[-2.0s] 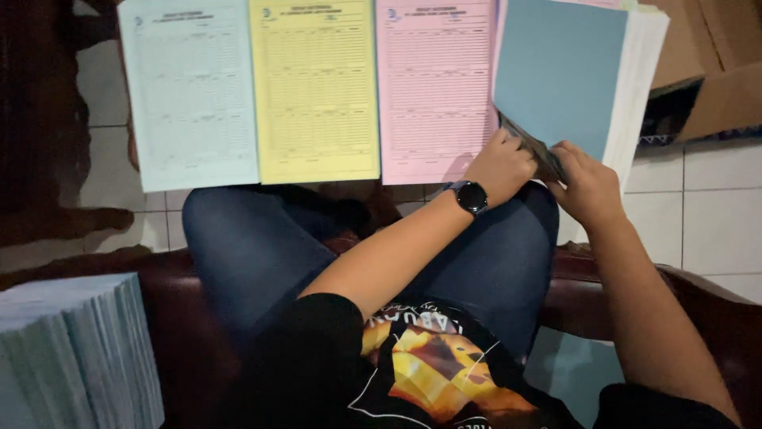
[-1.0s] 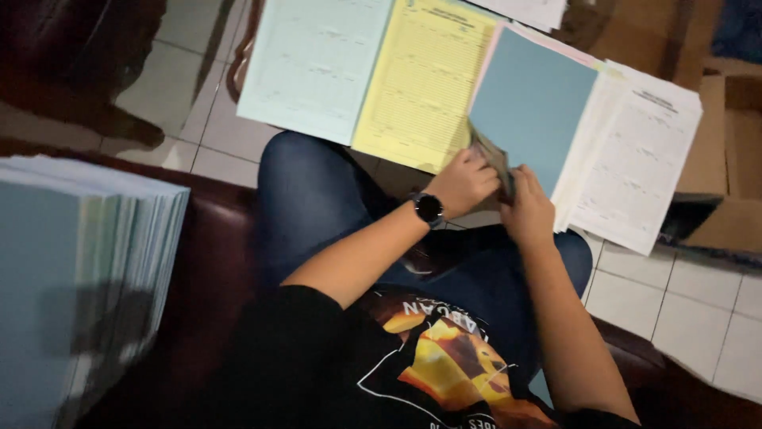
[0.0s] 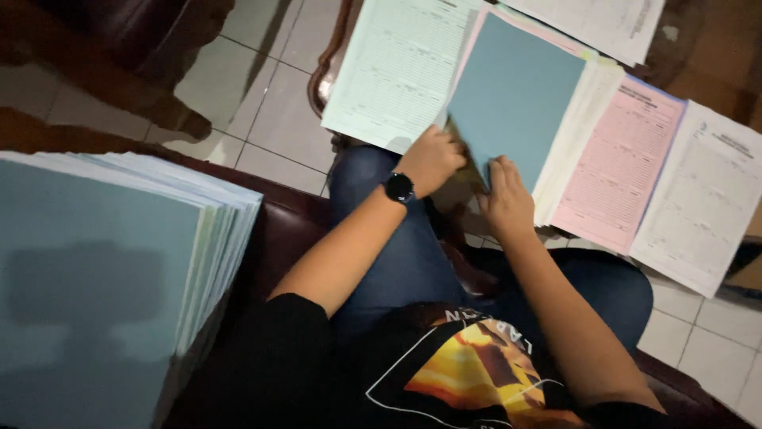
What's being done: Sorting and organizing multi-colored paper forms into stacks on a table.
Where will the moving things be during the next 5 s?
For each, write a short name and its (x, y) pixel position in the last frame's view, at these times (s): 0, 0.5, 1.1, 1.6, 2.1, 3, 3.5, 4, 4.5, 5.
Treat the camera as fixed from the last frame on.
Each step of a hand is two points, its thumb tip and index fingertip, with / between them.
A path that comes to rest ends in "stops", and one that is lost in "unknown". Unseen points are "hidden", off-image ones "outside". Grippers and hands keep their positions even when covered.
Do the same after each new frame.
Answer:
bundle of multi-colored forms with blue cover sheet: (524, 105) (504, 47) (409, 50) (719, 134) (724, 195) outside (620, 155) (626, 150) (644, 93) (517, 100)
left hand: (460, 168)/(455, 168) (360, 144)/(356, 109) (351, 109)/(356, 108) (568, 200)/(586, 192) (646, 246)/(656, 244) (569, 221)/(570, 200) (542, 218)/(540, 213) (562, 208)/(565, 214) (459, 182)/(459, 145) (439, 175)/(433, 172)
right hand: (478, 185)/(491, 162) (531, 80)/(521, 50) (376, 121)/(379, 111) outside (706, 265)/(713, 246) (728, 245)/(736, 217) (593, 228)/(590, 205) (582, 226)/(588, 204) (638, 176)/(633, 141) (489, 188)/(488, 161)

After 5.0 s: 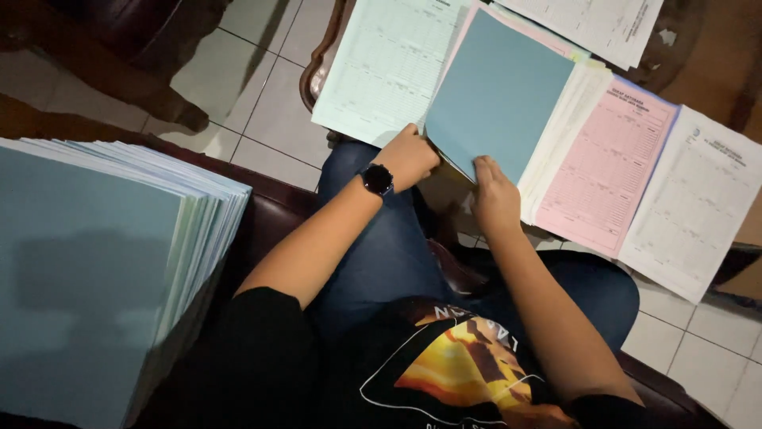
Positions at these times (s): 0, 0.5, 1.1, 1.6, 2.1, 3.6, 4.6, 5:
bundle of multi-colored forms with blue cover sheet: (506, 101) (525, 65) (401, 52) (423, 40) outside (622, 161) (519, 103) (519, 96)
left hand: (428, 173)/(421, 170) (375, 125)/(369, 104) (341, 129)/(340, 122) (392, 111)/(405, 100) (645, 269)/(643, 262) (541, 231)/(541, 223) (444, 182)/(437, 173) (466, 152)/(457, 156)
right hand: (477, 188)/(476, 161) (533, 139)/(524, 129) (387, 126)/(382, 117) (435, 70)/(444, 76) outside (592, 233)/(590, 210) (493, 179)/(488, 161) (501, 187)/(498, 160)

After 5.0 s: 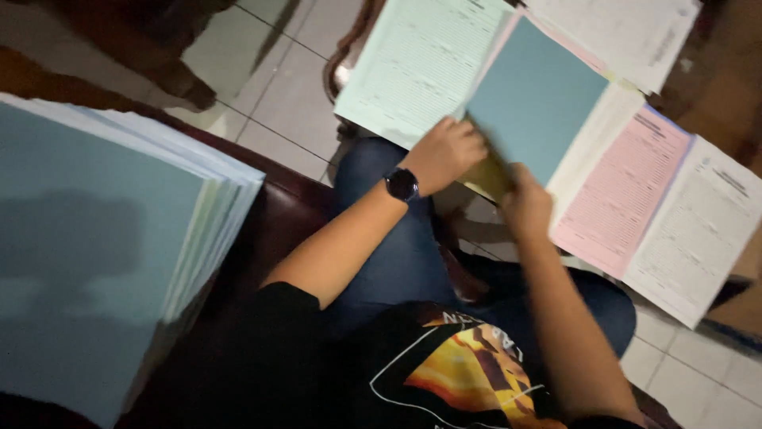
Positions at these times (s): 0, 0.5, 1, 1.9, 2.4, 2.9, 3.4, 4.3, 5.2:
bundle of multi-colored forms with blue cover sheet: (545, 105) (442, 50) (438, 43) (709, 232) (714, 239) (719, 246) (648, 172) (632, 186) (616, 177)
left hand: (486, 156)/(476, 159) (378, 133)/(363, 118) (375, 84)/(374, 57) (620, 284)/(619, 279) (635, 286)/(637, 289) (670, 290)/(664, 290) (538, 239)/(541, 226) (570, 232)/(568, 238) (471, 171)/(474, 160)
right hand: (514, 195)/(514, 167) (435, 90)/(432, 87) (418, 92)/(421, 88) (675, 298)/(680, 282) (660, 301)/(665, 284) (651, 297)/(657, 291) (622, 232)/(629, 207) (574, 251)/(587, 229) (587, 255)/(591, 240)

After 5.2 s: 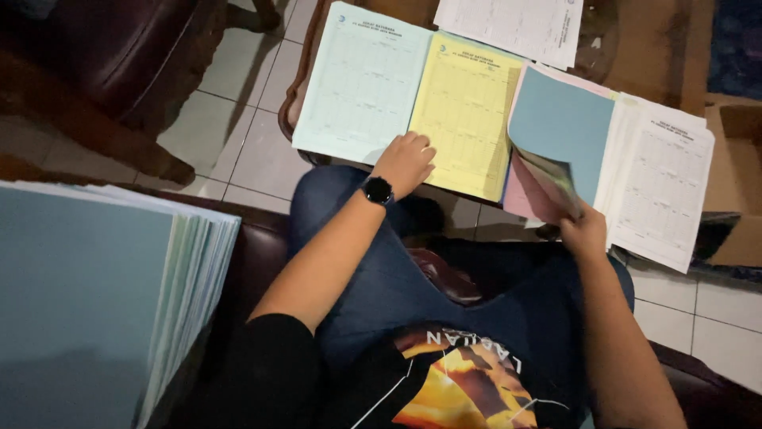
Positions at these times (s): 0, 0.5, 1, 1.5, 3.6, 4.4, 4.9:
bundle of multi-colored forms with blue cover sheet: (566, 141) (505, 69) (463, 103) (467, 104) (738, 155) (668, 179) (635, 136)
left hand: (431, 167)/(430, 156) (418, 169)/(418, 160) (406, 173)/(403, 173) (396, 134)/(392, 144) (620, 228)/(614, 227) (621, 227)/(617, 232) (516, 216)/(520, 194)
right hand: (565, 220)/(565, 205) (518, 140)/(513, 116) (462, 185)/(450, 163) (477, 186)/(473, 164) outside (626, 244)/(640, 223) (634, 192)/(636, 167)

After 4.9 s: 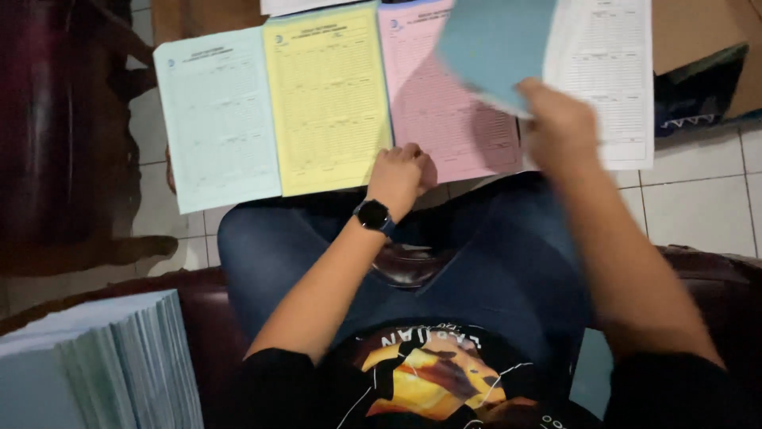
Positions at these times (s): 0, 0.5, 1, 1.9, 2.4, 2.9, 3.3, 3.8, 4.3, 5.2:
bundle of multi-colored forms with blue cover sheet: (506, 48) (456, 80) (312, 37) (190, 81) (186, 120) (342, 55) (390, 104) (384, 81) (378, 87) (377, 54)
left hand: (428, 185)/(423, 160) (435, 168)/(425, 165) (315, 188)/(309, 181) (237, 201)/(223, 192) (185, 172)/(163, 166) (231, 115)/(230, 104) (313, 134)/(308, 111) (303, 111)/(300, 100) (303, 123)/(291, 103) (303, 99)/(283, 83)
right hand: (535, 113)/(521, 85) (474, 168)/(461, 137) (365, 100)/(352, 86) (242, 112)/(229, 113) (233, 161)/(226, 154) (448, 33)/(451, 22) (464, 93)/(478, 95) (453, 104)/(457, 74) (446, 94)/(460, 78) (441, 85)/(461, 57)

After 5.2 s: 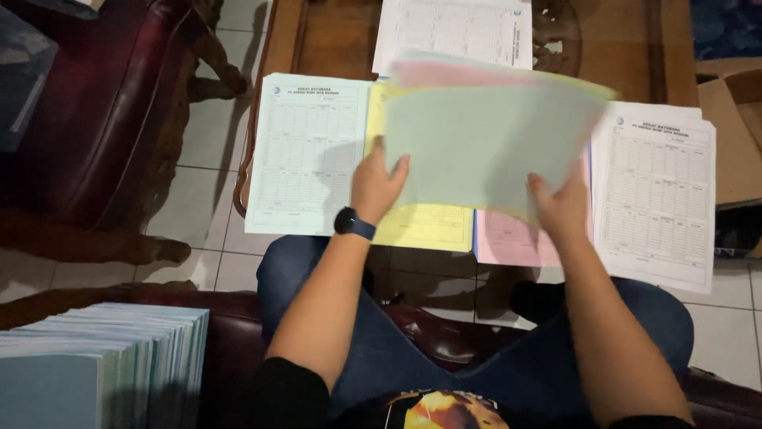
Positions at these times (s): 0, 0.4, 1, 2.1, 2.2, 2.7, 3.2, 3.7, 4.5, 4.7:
bundle of multi-colored forms with blue cover sheet: (486, 137) (506, 131) (482, 149) (505, 138) (514, 137) (472, 140) (481, 152) (480, 144) (466, 158) (491, 142)
left hand: (409, 159)/(388, 139) (390, 166)/(387, 134) (416, 170)/(425, 147) (399, 167)/(402, 136) (387, 172)/(392, 144) (403, 161)/(396, 139) (382, 169)/(347, 132) (405, 164)/(411, 142) (404, 169)/(415, 146) (390, 160)/(389, 142)
right hand: (536, 178)/(557, 158) (566, 189)/(579, 163) (519, 185)/(527, 161) (558, 186)/(564, 166) (571, 192)/(582, 165) (508, 183)/(520, 162) (554, 189)/(575, 168) (519, 179)/(525, 165) (522, 183)/(517, 161) (560, 179)/(560, 170)

